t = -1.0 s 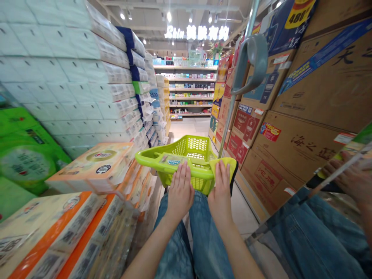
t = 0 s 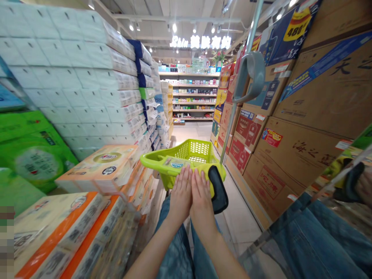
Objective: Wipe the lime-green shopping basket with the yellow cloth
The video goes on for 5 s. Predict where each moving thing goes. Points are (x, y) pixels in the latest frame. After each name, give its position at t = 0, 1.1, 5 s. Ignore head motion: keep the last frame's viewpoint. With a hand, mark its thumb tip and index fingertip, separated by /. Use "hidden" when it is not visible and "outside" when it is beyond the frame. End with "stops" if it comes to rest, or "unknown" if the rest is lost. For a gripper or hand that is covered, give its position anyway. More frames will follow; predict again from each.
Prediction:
yellow cloth with dark backing: (214, 184) (225, 176) (181, 160)
lime-green wheeled shopping basket: (188, 164) (190, 164) (210, 160)
right hand: (199, 193)/(197, 172) (220, 191)/(217, 167) (168, 158)/(166, 151)

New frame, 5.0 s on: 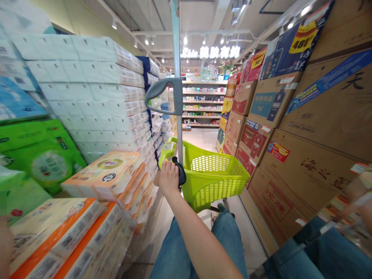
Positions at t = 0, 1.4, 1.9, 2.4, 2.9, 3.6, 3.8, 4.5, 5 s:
yellow cloth with dark backing: (177, 171) (171, 177) (202, 173) (205, 183) (203, 165) (170, 125) (172, 153) (173, 154) (172, 151)
lime-green wheeled shopping basket: (206, 174) (201, 176) (201, 177) (198, 179) (199, 184) (198, 181) stops
right hand: (164, 169)/(163, 162) (155, 177)/(154, 167) (206, 180)/(198, 174) (205, 183)/(202, 179) (203, 164)/(203, 159) (174, 139)/(155, 134) (173, 165)/(158, 163) (173, 165)/(158, 166) (172, 161)/(156, 160)

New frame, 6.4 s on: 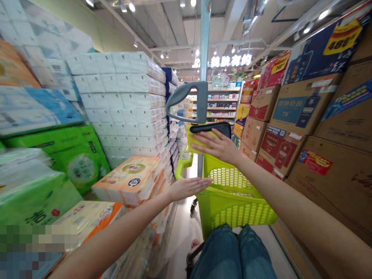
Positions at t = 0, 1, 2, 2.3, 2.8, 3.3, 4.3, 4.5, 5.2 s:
yellow cloth with dark backing: (206, 135) (206, 158) (207, 157) (209, 135) (207, 150) (206, 163) (207, 151) (207, 158) (207, 132)
right hand: (206, 149)/(192, 148) (206, 170)/(194, 170) (205, 168)/(193, 166) (208, 150)/(193, 149) (208, 162)/(194, 162) (204, 173)/(193, 172) (205, 163)/(193, 161) (206, 168)/(194, 168) (207, 146)/(194, 144)

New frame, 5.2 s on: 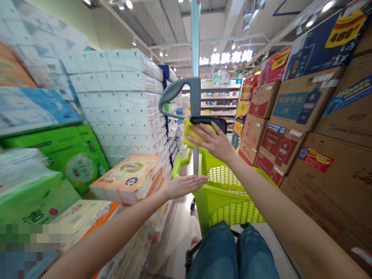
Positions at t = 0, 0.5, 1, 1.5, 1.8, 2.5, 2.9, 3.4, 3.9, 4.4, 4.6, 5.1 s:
yellow cloth with dark backing: (202, 129) (202, 149) (202, 159) (201, 155) (202, 131) (202, 132) (201, 131) (202, 146) (201, 156) (202, 160) (202, 131) (202, 142)
right hand: (202, 144)/(188, 142) (202, 159)/(189, 160) (201, 170)/(190, 171) (199, 166)/(188, 165) (201, 144)/(188, 142) (201, 147)/(188, 144) (202, 145)/(188, 144) (202, 157)/(189, 157) (202, 166)/(189, 167) (201, 171)/(190, 171) (202, 146)/(187, 143) (202, 155)/(188, 154)

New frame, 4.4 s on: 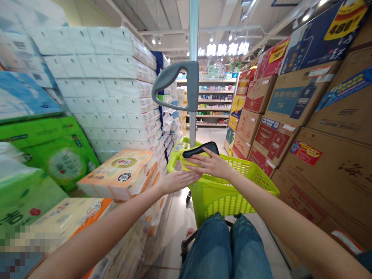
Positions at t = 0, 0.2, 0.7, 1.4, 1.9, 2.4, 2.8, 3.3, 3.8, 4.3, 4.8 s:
yellow cloth with dark backing: (199, 154) (199, 124) (199, 136) (203, 123) (209, 178) (258, 198) (221, 190) (258, 201) (220, 190) (248, 200) (231, 192)
lime-green wheeled shopping basket: (221, 181) (221, 180) (221, 180) (226, 184) (229, 184) (226, 183) (226, 182) stops
left hand: (187, 178)/(200, 177) (188, 178)/(201, 177) (186, 178)/(201, 177) (187, 176)/(200, 176) (199, 196)/(203, 178) (201, 194)/(205, 176) (200, 193)/(205, 176) (199, 196)/(206, 178) stops
right hand: (198, 165)/(186, 165) (199, 139)/(183, 136) (199, 148)/(184, 147) (206, 137)/(191, 131) (217, 192)/(208, 174) (257, 208)/(248, 188) (215, 194)/(209, 176) (249, 208)/(244, 187) (215, 200)/(208, 178) (240, 207)/(240, 184) (229, 206)/(223, 182)

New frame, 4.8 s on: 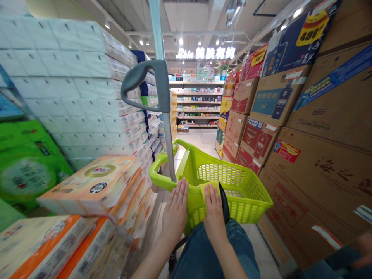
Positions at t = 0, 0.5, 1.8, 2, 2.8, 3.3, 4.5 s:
yellow cloth with dark backing: (215, 197) (207, 196) (216, 197) (234, 202) (229, 201) (203, 194) (225, 200)
right hand: (213, 211)/(207, 186) (203, 208)/(199, 183) (214, 210)/(206, 186) (232, 215)/(225, 190) (227, 215)/(221, 191) (199, 209)/(194, 183) (224, 214)/(214, 190)

